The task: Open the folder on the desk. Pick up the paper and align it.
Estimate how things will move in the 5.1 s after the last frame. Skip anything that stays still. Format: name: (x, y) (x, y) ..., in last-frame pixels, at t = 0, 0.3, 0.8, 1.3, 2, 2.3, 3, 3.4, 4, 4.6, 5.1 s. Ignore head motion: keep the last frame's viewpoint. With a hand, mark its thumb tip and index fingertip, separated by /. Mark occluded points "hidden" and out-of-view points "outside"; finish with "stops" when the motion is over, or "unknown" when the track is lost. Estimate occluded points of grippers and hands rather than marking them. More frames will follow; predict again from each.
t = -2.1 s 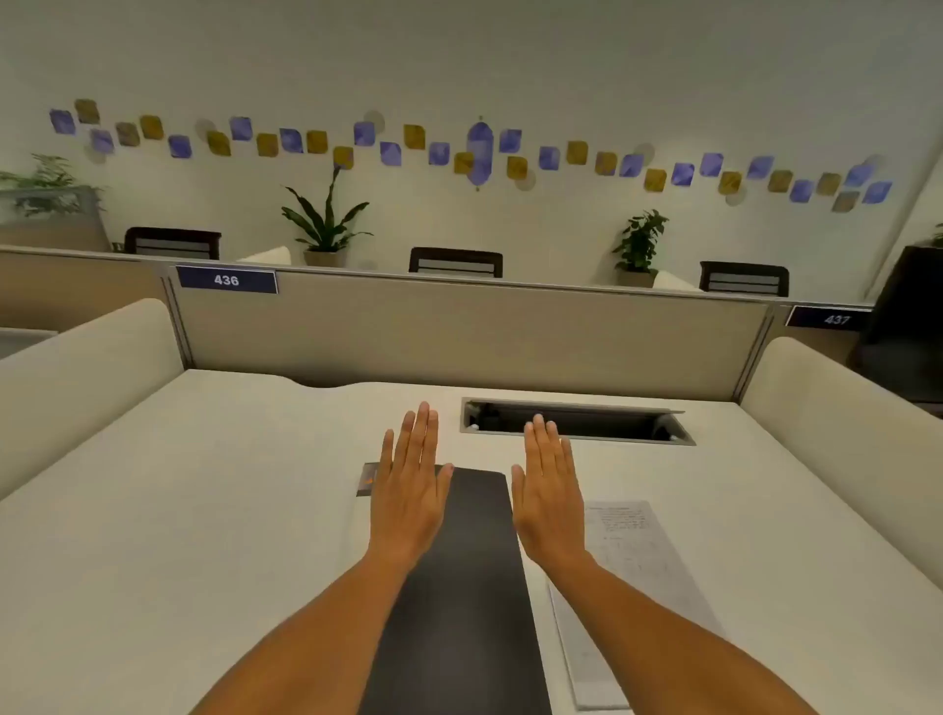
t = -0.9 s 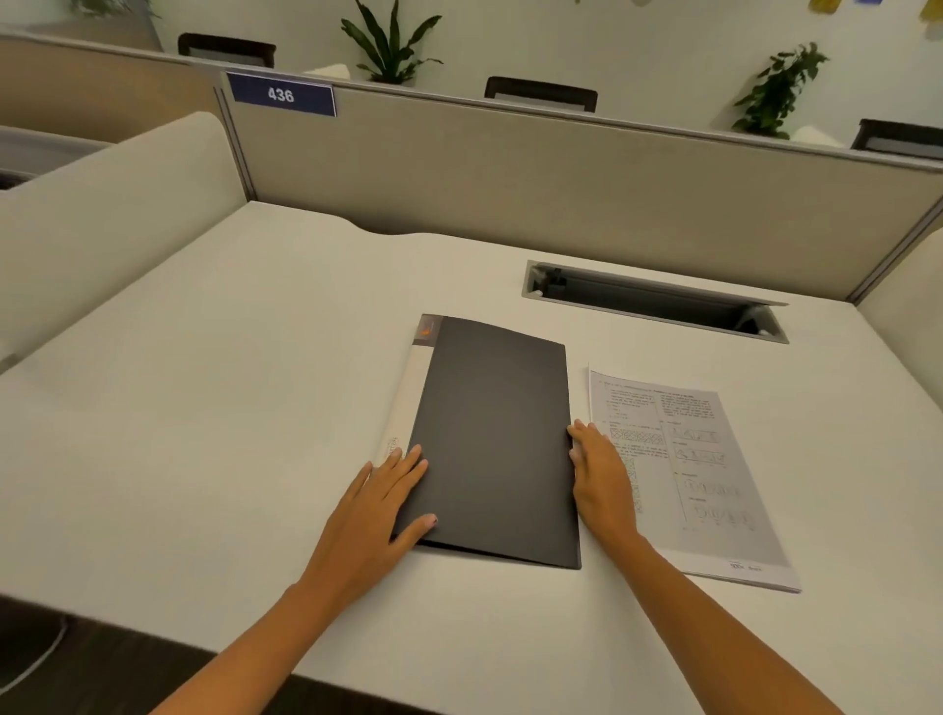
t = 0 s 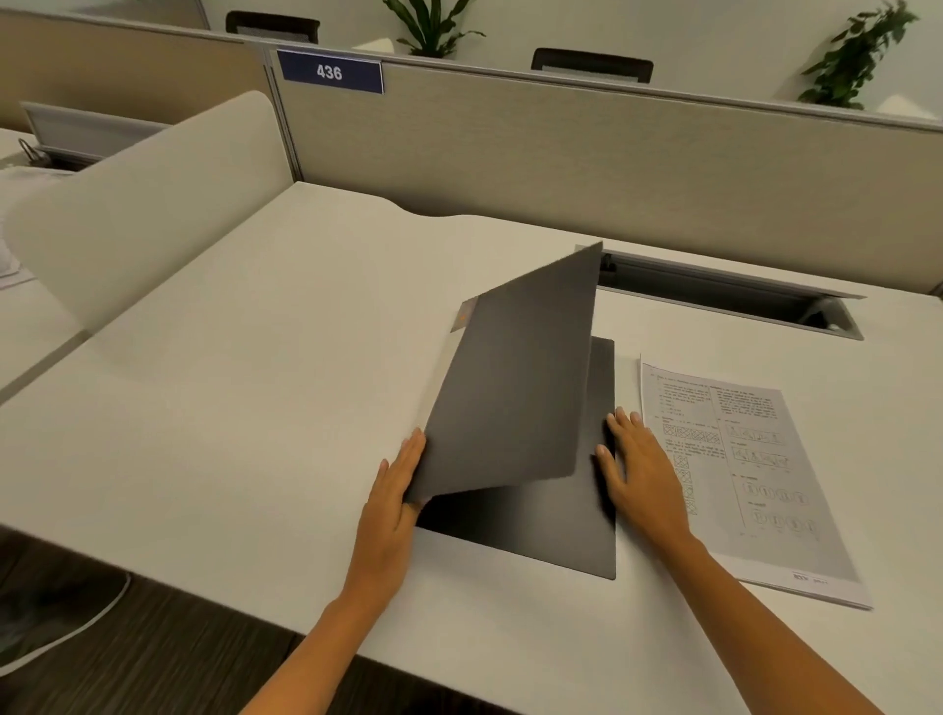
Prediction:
dark grey clip folder: (508, 420) (444, 409) (427, 412) (425, 414) (430, 405) stops
left hand: (417, 484)/(418, 433) (364, 467)/(381, 472) (358, 469)/(353, 484) (392, 464)/(302, 421) (428, 404)/(388, 357) (433, 406)/(402, 360) (437, 414)/(407, 364) (430, 390)/(421, 368) (451, 332)/(457, 336) (443, 362)/(441, 336) (473, 392)/(470, 356)
right hand: (599, 447)/(611, 412) (594, 449)/(608, 413) (594, 447)/(607, 413) (593, 446)/(607, 415) (525, 404)/(540, 368) (498, 407)/(521, 372) (494, 409)/(517, 375) (494, 409)/(516, 375) (495, 407)/(516, 375) (497, 407)/(515, 376) (538, 411)/(548, 385)

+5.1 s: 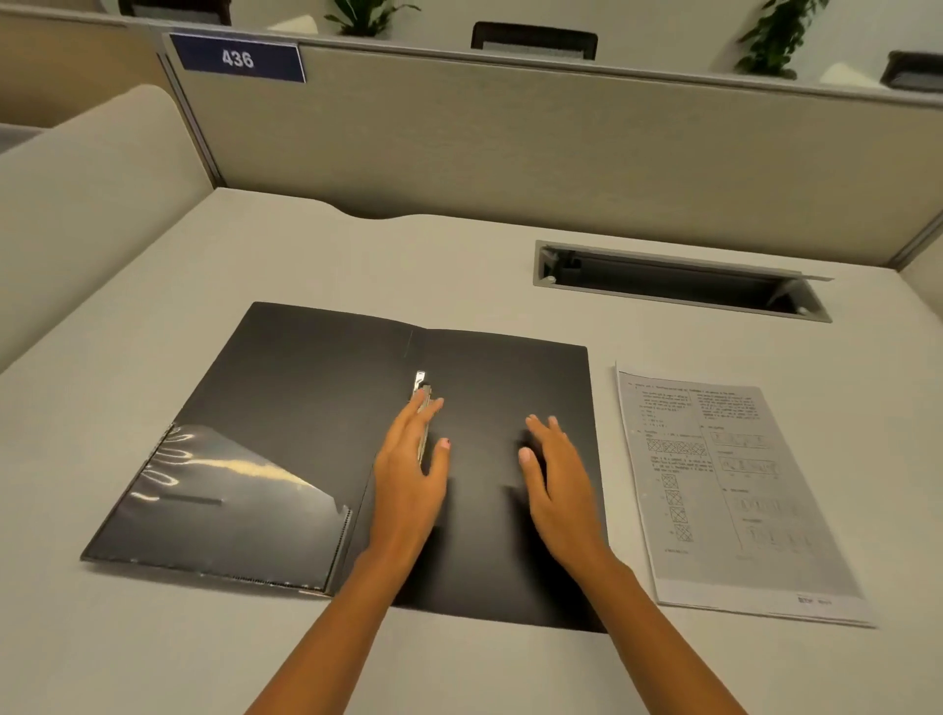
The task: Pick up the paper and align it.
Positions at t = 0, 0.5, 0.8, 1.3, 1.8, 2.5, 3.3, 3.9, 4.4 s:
stack of printed paper: (725, 488) (725, 488) (725, 488) (725, 493) (738, 493) (656, 342) (569, 399) (563, 399) (490, 346)
left hand: (446, 436)/(439, 394) (609, 507)/(618, 460) (651, 526)/(652, 478) (665, 544)/(655, 495) (664, 544)/(653, 498) (569, 392)/(596, 391) (446, 399)/(467, 392) (441, 423)/(459, 410) (403, 385)/(407, 370)
right hand: (521, 449)/(529, 415) (740, 504)/(749, 478) (811, 529)/(859, 536) (855, 516)/(845, 543) (845, 501)/(850, 480) (791, 400)/(797, 366) (670, 424)/(681, 404) (655, 446)/(657, 429) (652, 454)/(653, 438)

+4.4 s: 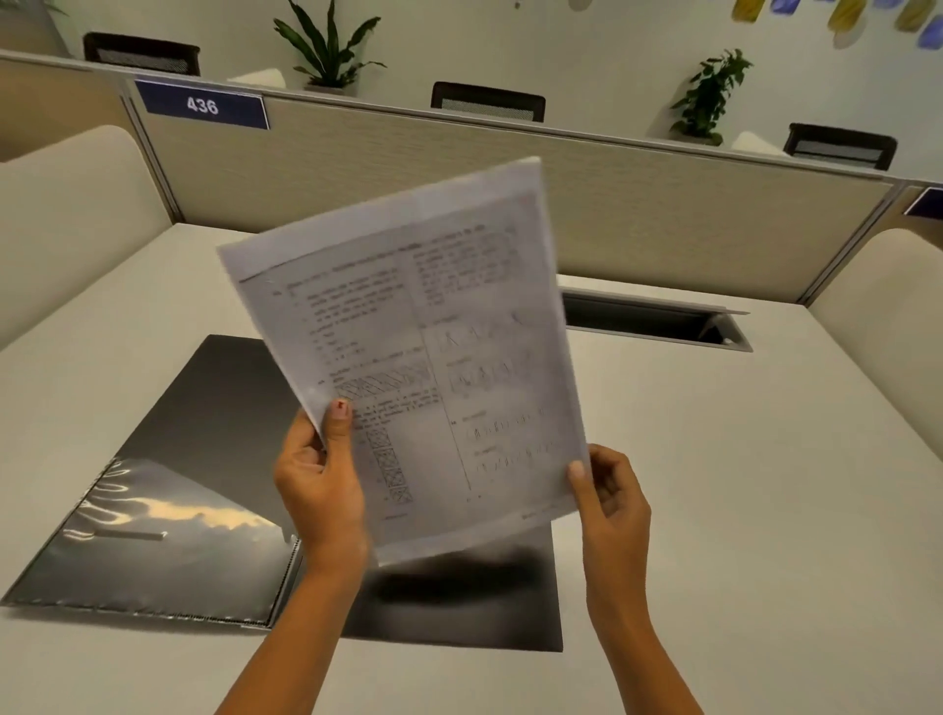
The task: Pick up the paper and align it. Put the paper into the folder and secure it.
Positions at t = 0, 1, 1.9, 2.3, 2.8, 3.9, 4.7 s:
stack of printed paper: (427, 369) (445, 436) (443, 464) (448, 463) (430, 395) (456, 410) (480, 469)
left hand: (341, 404)/(345, 389) (243, 420)/(281, 414) (296, 456)/(300, 444) (307, 463)/(312, 449) (277, 367)/(293, 366) (346, 453)/(360, 451) (327, 467)/(329, 453)
right hand: (572, 462)/(575, 448) (583, 458)/(580, 443) (570, 470)/(579, 449) (567, 478)/(578, 459) (533, 408)/(599, 366) (531, 469)/(521, 464) (547, 490)/(540, 488)

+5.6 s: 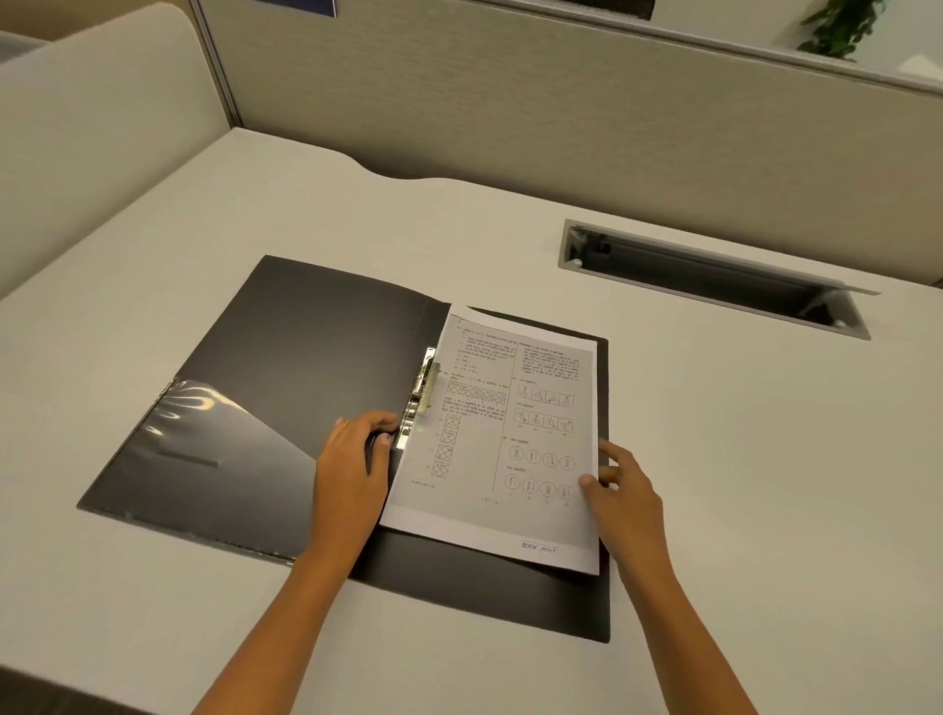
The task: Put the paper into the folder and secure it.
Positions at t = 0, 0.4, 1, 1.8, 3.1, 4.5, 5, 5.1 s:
left hand: (386, 436)/(390, 428) (385, 438)/(390, 427) (385, 436)/(393, 426) (384, 436)/(393, 425) (402, 536)/(380, 464) stops
right hand: (583, 467)/(595, 440) (584, 471)/(600, 443) (580, 468)/(593, 444) (539, 488)/(601, 443) (569, 588)/(641, 515) (595, 425)/(617, 406) stops

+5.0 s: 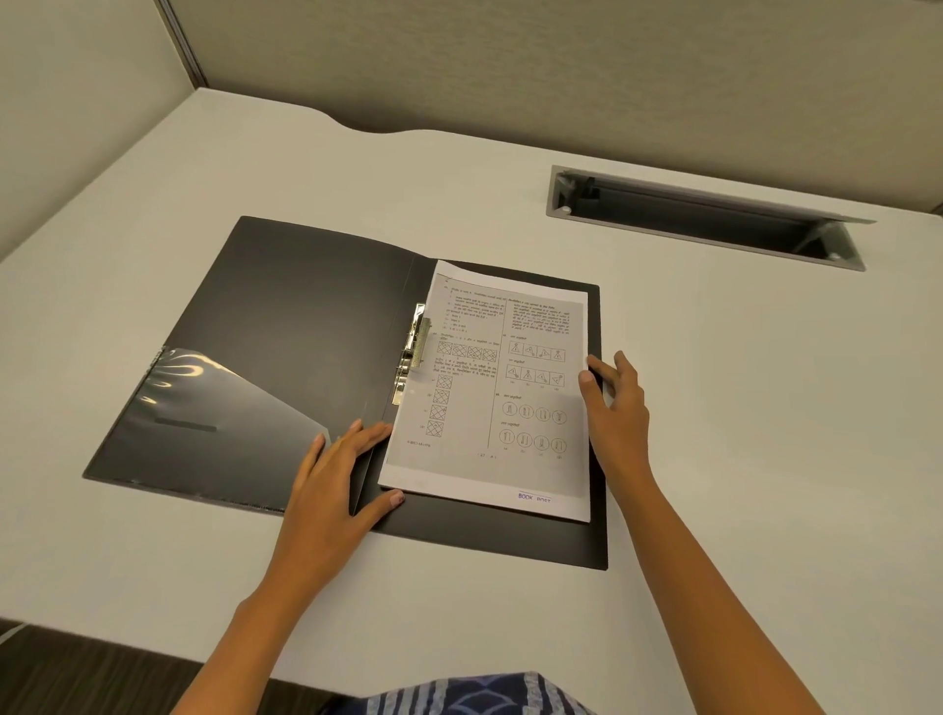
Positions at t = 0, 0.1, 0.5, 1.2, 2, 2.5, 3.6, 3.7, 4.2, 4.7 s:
left hand: (402, 486)/(380, 420) (403, 487)/(381, 421) (390, 469)/(380, 423) (396, 477)/(381, 427) (397, 478)/(381, 428) (390, 361)/(387, 335) (390, 338)/(376, 343) (392, 351)/(381, 367) (399, 375)/(386, 393) (394, 380)/(383, 398)
right hand: (582, 369)/(606, 349) (583, 369)/(605, 350) (580, 371)/(603, 349) (547, 363)/(575, 327) (461, 366)/(494, 320) stops

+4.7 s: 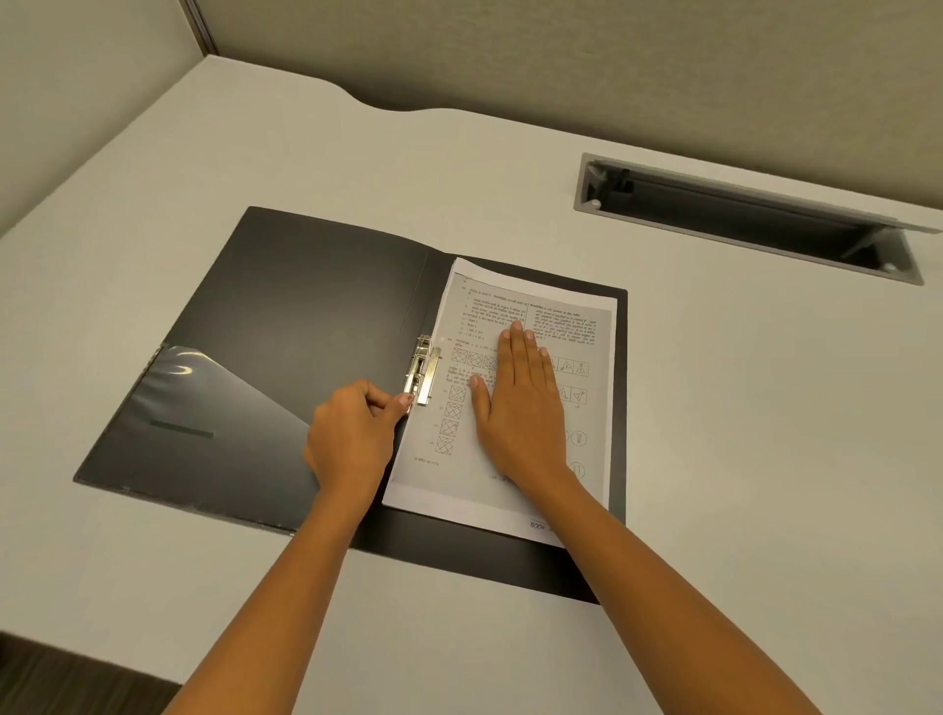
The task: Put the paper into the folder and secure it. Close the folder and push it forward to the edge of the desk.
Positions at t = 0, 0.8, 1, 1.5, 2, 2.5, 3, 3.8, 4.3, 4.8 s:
dark grey clip folder: (392, 385) (392, 385) (392, 385) (392, 385) (396, 384) (453, 395) (513, 407) (514, 399) (513, 399) (503, 395)
left hand: (402, 388)/(390, 406) (396, 400)/(393, 405) (387, 415)/(394, 410) (275, 491)/(193, 496) (264, 511)/(203, 496) (356, 559)/(336, 510) (427, 575)/(451, 542) (465, 532)/(453, 461) (464, 535)/(450, 465) (406, 463)/(354, 414)
right hand: (475, 376)/(511, 328) (470, 462)/(479, 406) (477, 480)/(479, 428) (470, 492)/(456, 444) (463, 506)/(439, 465) (493, 486)/(478, 468) (684, 519)/(664, 491) (618, 508)/(635, 519) (624, 497)/(632, 530) (611, 489)/(625, 447)

